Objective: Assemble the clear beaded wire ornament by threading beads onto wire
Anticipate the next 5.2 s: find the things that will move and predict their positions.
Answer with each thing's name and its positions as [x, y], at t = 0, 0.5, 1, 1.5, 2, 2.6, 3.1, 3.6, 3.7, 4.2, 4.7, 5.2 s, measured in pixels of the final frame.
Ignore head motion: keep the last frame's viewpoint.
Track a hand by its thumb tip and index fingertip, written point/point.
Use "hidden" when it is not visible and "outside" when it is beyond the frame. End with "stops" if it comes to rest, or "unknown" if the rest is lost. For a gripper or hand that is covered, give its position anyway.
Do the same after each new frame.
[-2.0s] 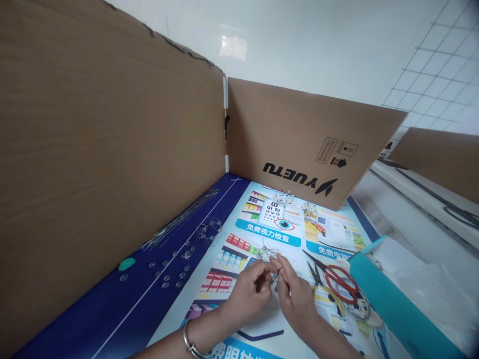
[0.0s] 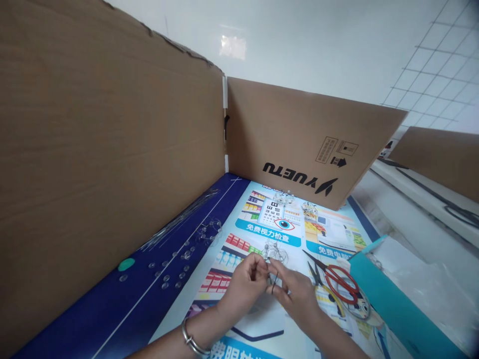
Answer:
left hand: [265, 276]/[264, 273] [265, 275]/[265, 276] [262, 279]/[264, 282] [263, 275]/[263, 275] [265, 274]/[262, 274] [264, 274]/[263, 276] [265, 284]/[269, 283] [268, 281]/[271, 285] [266, 281]/[269, 287] [264, 279]/[266, 285] [265, 275]/[266, 283] [261, 271]/[265, 274]
right hand: [274, 283]/[272, 260] [277, 281]/[271, 264] [276, 279]/[269, 264] [279, 280]/[273, 262] [278, 278]/[271, 261] [279, 279]/[271, 264] [279, 280]/[271, 262] [281, 282]/[277, 257] [280, 283]/[274, 258] [279, 281]/[273, 259] [279, 281]/[273, 267] [278, 281]/[272, 273]

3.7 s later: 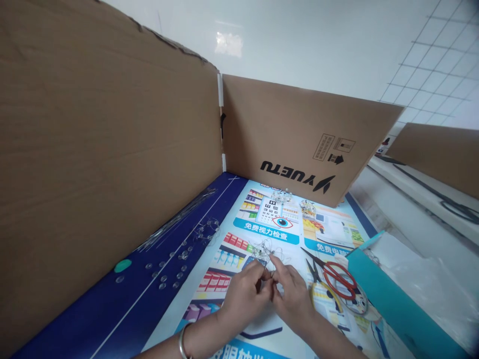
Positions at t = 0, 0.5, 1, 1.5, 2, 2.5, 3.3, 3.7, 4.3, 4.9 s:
left hand: [264, 280]/[267, 285] [262, 277]/[264, 283] [263, 274]/[263, 281] [259, 269]/[263, 272] [257, 267]/[260, 270] [258, 269]/[261, 271] [268, 275]/[270, 266] [265, 278]/[271, 276] [259, 271]/[266, 272] [268, 276]/[273, 273]
right hand: [278, 281]/[272, 256] [277, 279]/[271, 257] [277, 279]/[271, 265] [276, 279]/[270, 271] [272, 273]/[276, 266] [276, 268]/[281, 261] [275, 272]/[274, 271] [277, 275]/[273, 276] [281, 287]/[295, 304] [279, 271]/[283, 276]

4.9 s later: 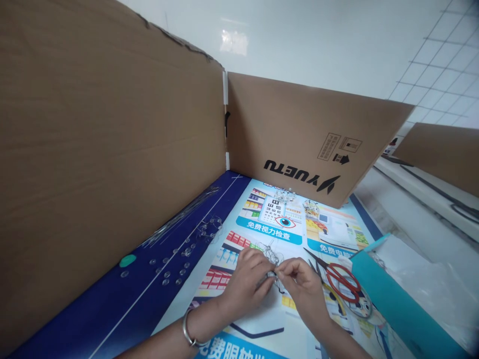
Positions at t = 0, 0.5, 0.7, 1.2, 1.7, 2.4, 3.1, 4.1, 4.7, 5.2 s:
left hand: [271, 276]/[275, 273] [269, 272]/[272, 275] [270, 272]/[272, 274] [271, 273]/[273, 276] stops
right hand: [282, 272]/[286, 277] [281, 277]/[271, 272] [282, 278]/[273, 272] [283, 273]/[275, 273] [283, 278]/[277, 283] [280, 282]/[274, 279] [280, 286]/[270, 282] [272, 309]/[263, 316] [271, 311]/[262, 318] [270, 301]/[264, 308]

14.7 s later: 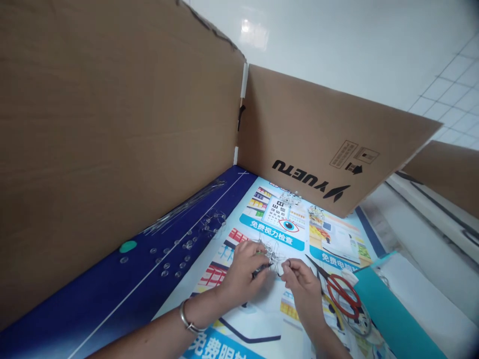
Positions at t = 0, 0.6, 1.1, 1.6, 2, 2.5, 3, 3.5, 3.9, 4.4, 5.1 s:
clear beaded wire ornament: [269, 258] [268, 258] [268, 254] [268, 256] [270, 256] [272, 257] [273, 260] [277, 261] [277, 259] [278, 256] [281, 260]
left hand: [266, 269]/[271, 266] [255, 266]/[267, 264] [252, 264]/[265, 260] [248, 260]/[262, 258] [256, 256]/[264, 256] [259, 256]/[266, 257] [264, 261]/[271, 258] [264, 264]/[273, 257] [256, 263]/[270, 255] [258, 265]/[271, 246] [263, 269]/[269, 264]
right hand: [287, 268]/[285, 267] [289, 270]/[286, 272] [285, 270]/[283, 272] [285, 270]/[283, 272] [288, 271]/[285, 271] [285, 273]/[283, 272] [279, 277]/[278, 276] [289, 266]/[287, 268] [293, 263]/[291, 267] stops

